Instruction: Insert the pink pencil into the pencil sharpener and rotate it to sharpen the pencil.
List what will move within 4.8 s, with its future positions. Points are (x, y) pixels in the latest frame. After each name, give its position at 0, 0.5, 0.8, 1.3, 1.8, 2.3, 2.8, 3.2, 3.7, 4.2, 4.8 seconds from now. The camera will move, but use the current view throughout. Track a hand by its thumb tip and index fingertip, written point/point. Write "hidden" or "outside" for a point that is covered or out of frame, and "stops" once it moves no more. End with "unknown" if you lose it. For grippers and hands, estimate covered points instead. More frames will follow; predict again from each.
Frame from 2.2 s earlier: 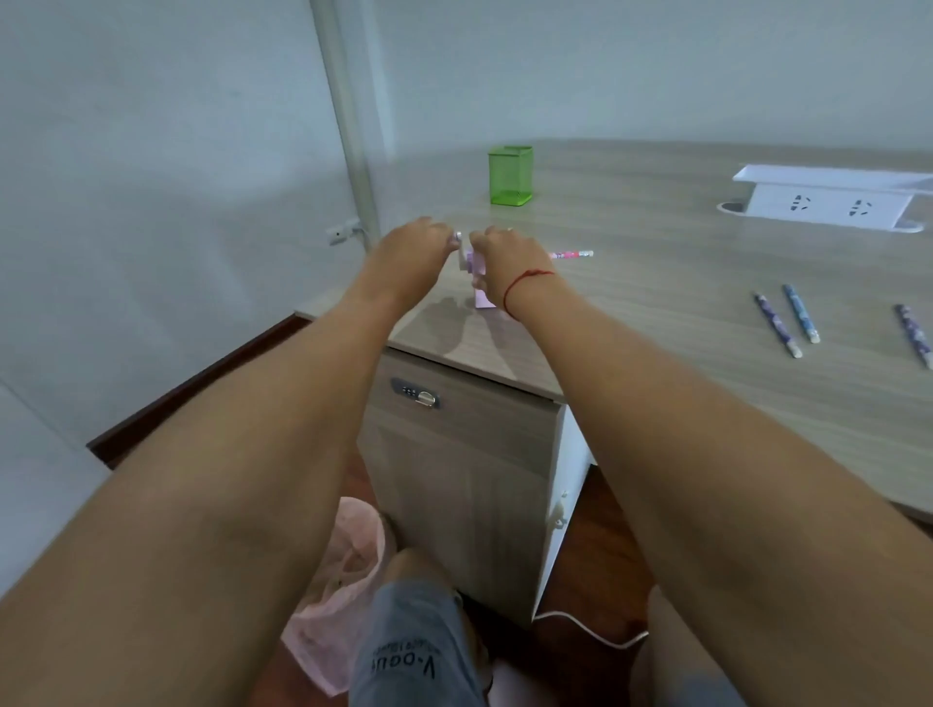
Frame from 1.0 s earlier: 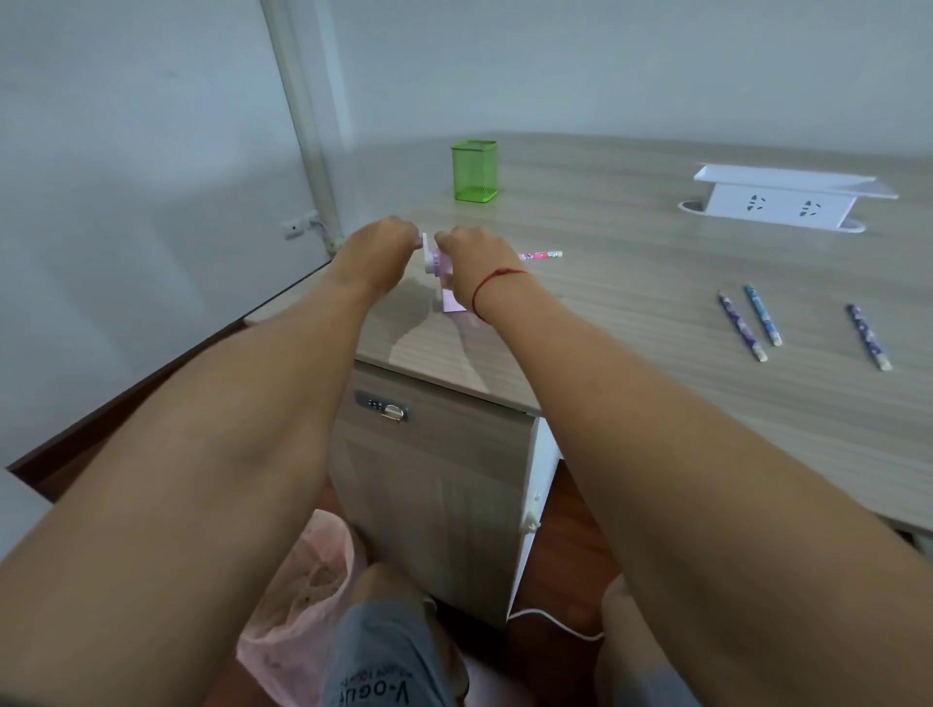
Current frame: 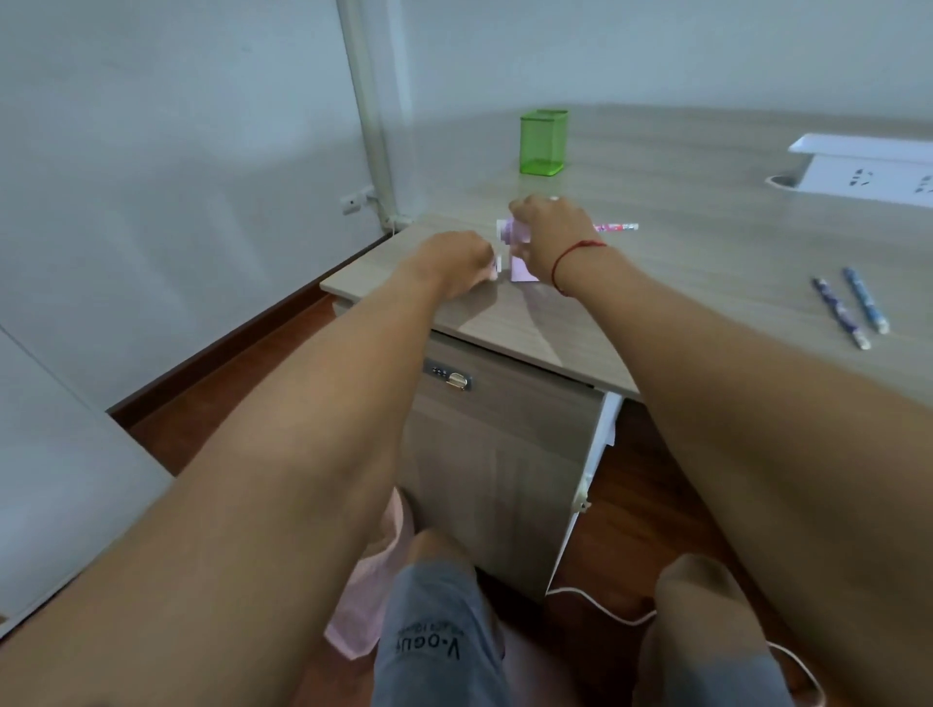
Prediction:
left hand: (491, 269)/(480, 272) (478, 218)/(467, 230) (490, 185)/(472, 206) (488, 269)/(476, 273) (486, 194)/(466, 211) (487, 266)/(487, 266) (492, 191)/(474, 203) (491, 232)/(475, 239) (488, 250)/(482, 258) (493, 185)/(466, 205) (486, 241)/(483, 243)

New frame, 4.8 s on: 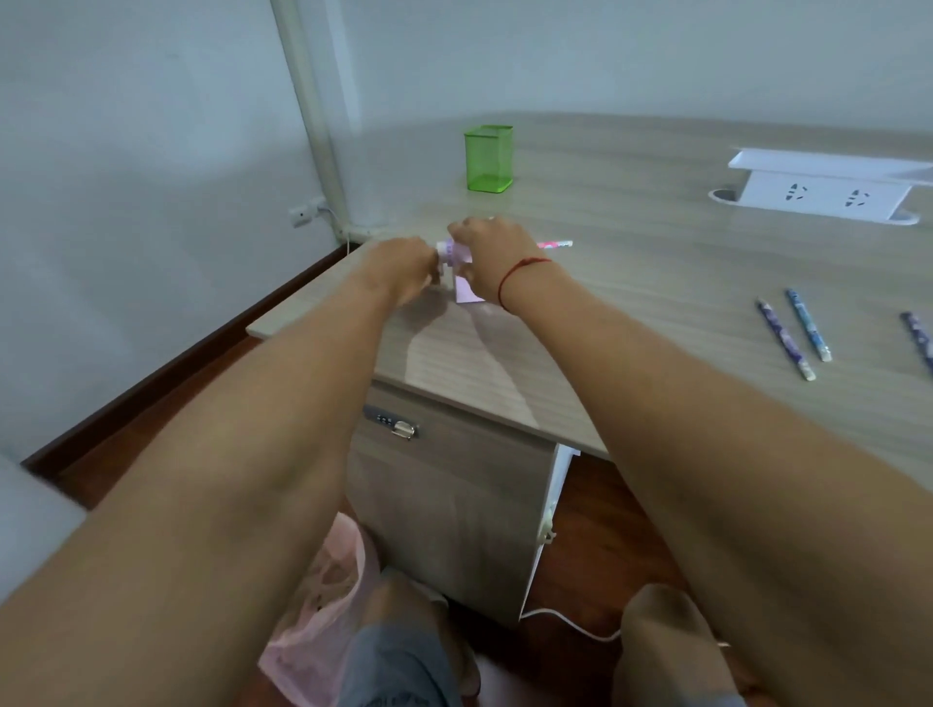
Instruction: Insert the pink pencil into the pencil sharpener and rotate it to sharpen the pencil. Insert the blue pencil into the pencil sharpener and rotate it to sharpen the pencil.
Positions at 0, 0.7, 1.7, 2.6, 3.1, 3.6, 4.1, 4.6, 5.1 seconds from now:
lilac crank pencil sharpener: (464, 268) (462, 263) (491, 252) (542, 269) (562, 276) stops
pink patterned pencil: (547, 245) (547, 245) (511, 241) (665, 282) (697, 328) stops
blue patterned pencil: (809, 324) (809, 324) (809, 324) (809, 324) (810, 293) (707, 264) (623, 268) (610, 264) (588, 260)
left hand: (429, 272)/(428, 273) (439, 286)/(429, 294) (476, 209)/(477, 232) (522, 227)/(524, 237) (539, 237)/(545, 246) (529, 229)/(530, 257) (531, 222)/(533, 252) (526, 229)/(530, 257) (528, 231)/(536, 255)
right hand: (466, 252)/(461, 237) (462, 243)/(462, 230) (531, 236)/(513, 233) (684, 279)/(693, 277) (843, 302)/(843, 297) (757, 271)/(747, 272) (668, 262)/(658, 267) (645, 265)/(631, 269) (600, 253)/(593, 265)

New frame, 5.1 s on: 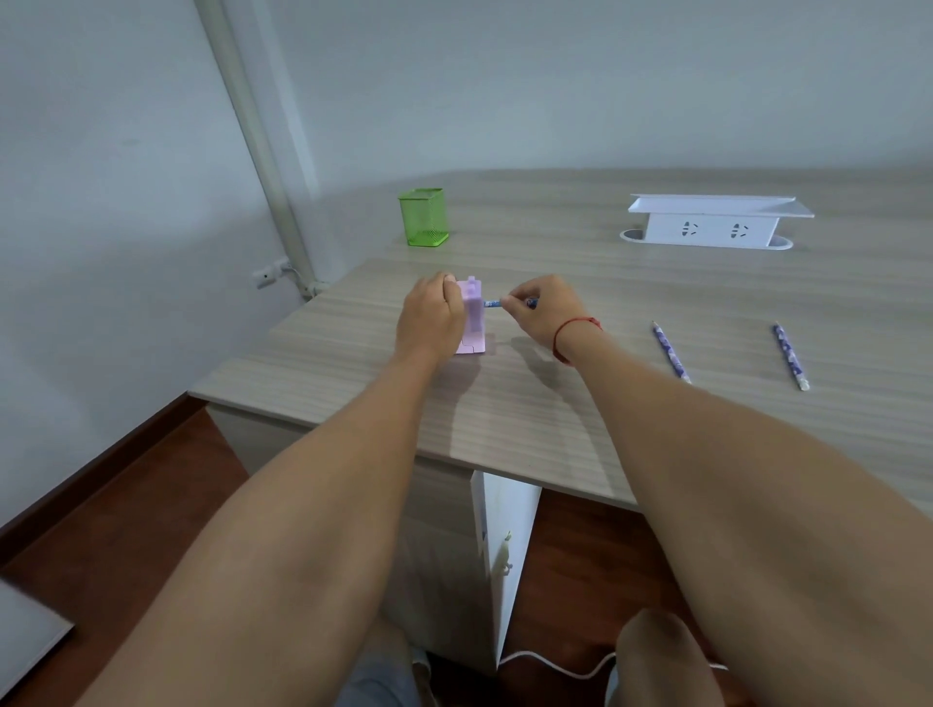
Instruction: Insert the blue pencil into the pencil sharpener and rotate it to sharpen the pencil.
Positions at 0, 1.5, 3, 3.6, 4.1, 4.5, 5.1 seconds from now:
lilac crank pencil sharpener: (471, 316) (442, 322) (442, 316) stops
left hand: (441, 282)/(452, 303) (412, 337)/(414, 354) (408, 318)/(413, 318) (401, 292)/(395, 297) (411, 340)/(407, 341) (410, 308)/(410, 308) (412, 280)/(391, 291)
right hand: (507, 296)/(505, 307) (447, 317)/(442, 295) (448, 306)/(442, 285) (449, 307)/(440, 283) (438, 313)/(437, 289) (455, 304)/(442, 283) (438, 306)/(438, 284)

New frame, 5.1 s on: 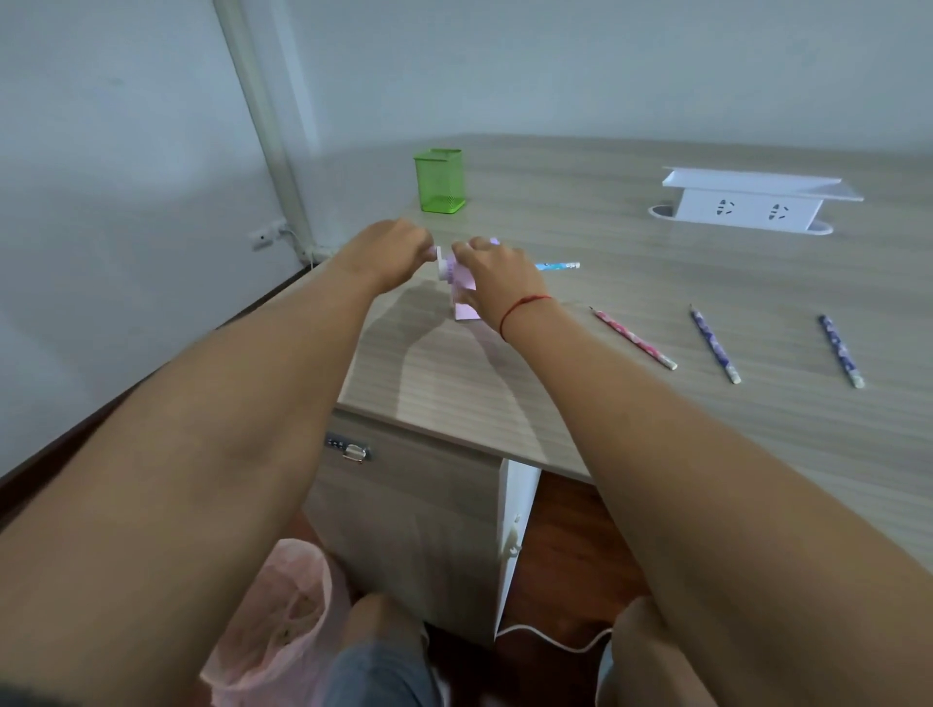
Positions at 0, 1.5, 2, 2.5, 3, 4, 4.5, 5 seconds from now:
lilac crank pencil sharpener: (464, 283) (457, 279) (458, 278) (449, 268) (460, 279) (450, 277) stops
left hand: (435, 247)/(411, 259) (430, 229)/(407, 245) (428, 301)/(420, 310) (412, 262)/(413, 264) (422, 294)/(413, 292) (418, 297)/(411, 301) (415, 226)/(394, 234) (414, 288)/(409, 289)
right hand: (462, 277)/(462, 253) (464, 269)/(462, 251) (464, 264)/(461, 250) (465, 253)/(452, 238) (449, 257)/(452, 242) stops

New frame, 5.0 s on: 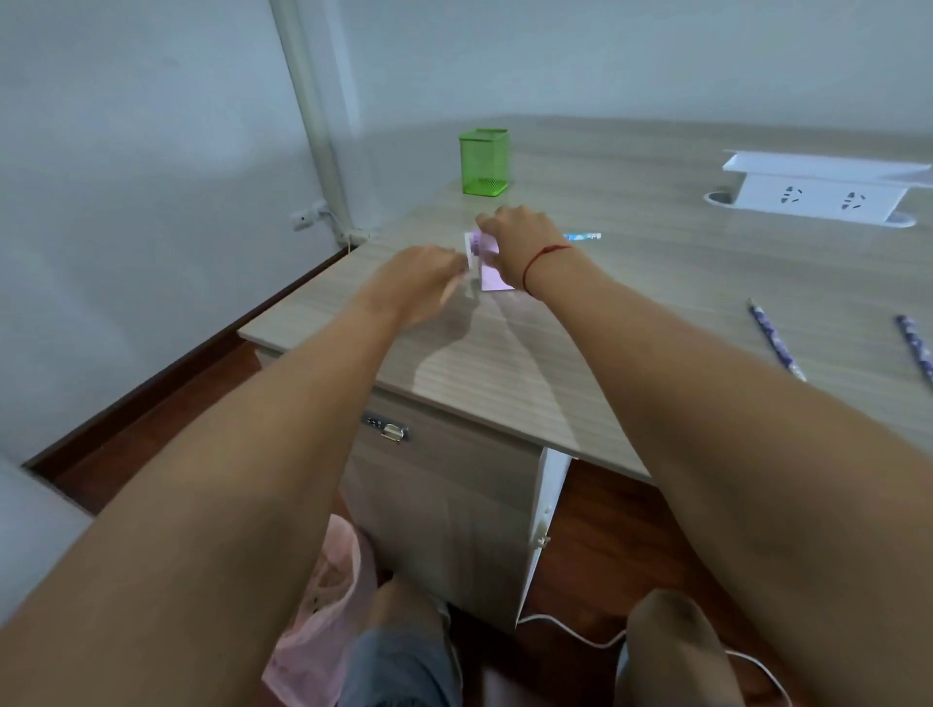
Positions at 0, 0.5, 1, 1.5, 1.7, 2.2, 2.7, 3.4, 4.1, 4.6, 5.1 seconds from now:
lilac crank pencil sharpener: (493, 259) (493, 258) (485, 257) (488, 257) (489, 256) (491, 252) (492, 252) (488, 248) (489, 247) (493, 247) (499, 236)
left hand: (458, 271)/(453, 271) (456, 249)/(451, 252) (450, 243)/(446, 248) (456, 260)/(453, 260) (453, 250)/(459, 251) (459, 193)/(443, 202) (458, 270)/(448, 275) (448, 231)/(440, 237) (447, 228)/(441, 230) (459, 260)/(452, 266) (462, 257)/(455, 263)
right hand: (490, 241)/(491, 225) (494, 235)/(490, 221) (483, 233)/(485, 220) (487, 232)/(488, 218) (485, 226)/(491, 217) (489, 225)/(491, 215) (485, 234)/(487, 219) (480, 222)/(489, 214) (486, 218)/(486, 214) (486, 224)/(489, 219) (550, 224)/(539, 196)

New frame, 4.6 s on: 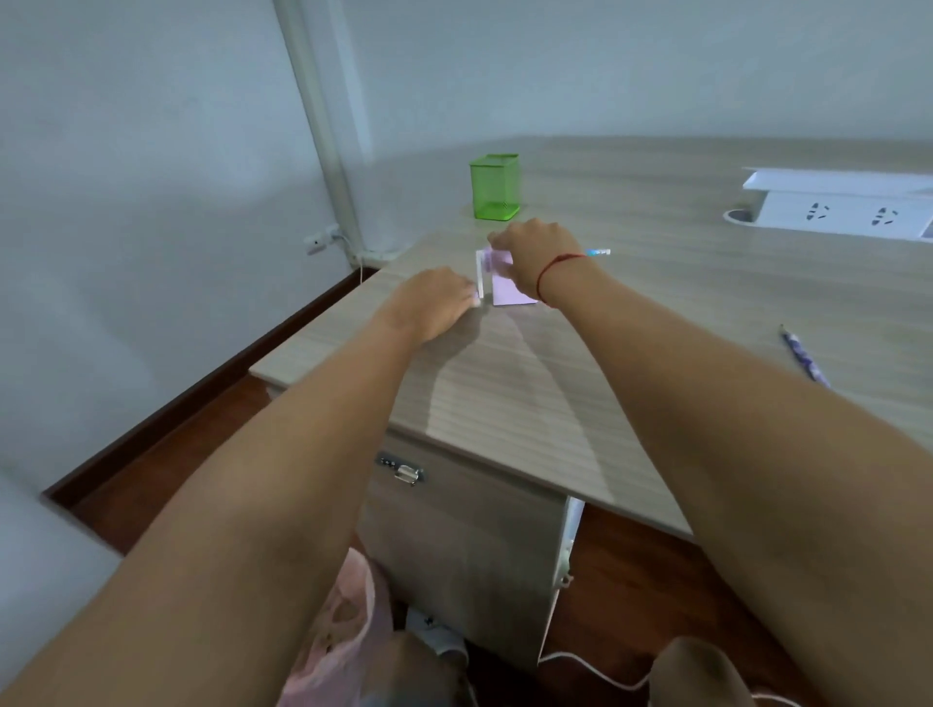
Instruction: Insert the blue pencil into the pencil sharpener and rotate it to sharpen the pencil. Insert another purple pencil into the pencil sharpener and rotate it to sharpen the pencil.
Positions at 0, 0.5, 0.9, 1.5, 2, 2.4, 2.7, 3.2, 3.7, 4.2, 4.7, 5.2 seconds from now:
lilac crank pencil sharpener: (507, 277) (513, 264) (506, 281) (538, 315) (543, 317) (549, 319) (552, 322) stops
blue patterned pencil: (595, 252) (595, 252) (555, 265) (581, 324) (593, 322) (692, 326) (662, 325) (643, 349) stops
purple patterned pencil: outside outside outside outside outside outside outside outside (929, 368) (887, 357) (682, 296) (612, 310)
left hand: (473, 290)/(466, 296) (476, 287)/(468, 291) (481, 228)/(482, 257) (522, 271)/(530, 282) (536, 265)/(549, 278) (537, 267)/(550, 285) (537, 271)/(553, 291) (537, 274)/(547, 296) (538, 272)/(546, 279) (540, 269)/(544, 280) (543, 275)/(549, 293) (542, 279)/(554, 292)
right hand: (500, 254)/(503, 248) (566, 252)/(554, 223) (562, 255)/(547, 252) (584, 305)/(560, 295) (628, 299)/(606, 292) (719, 331)/(716, 308) (685, 337)/(691, 318) (682, 335)/(701, 342) outside outside (751, 322)/(732, 307) (662, 314)/(657, 320)

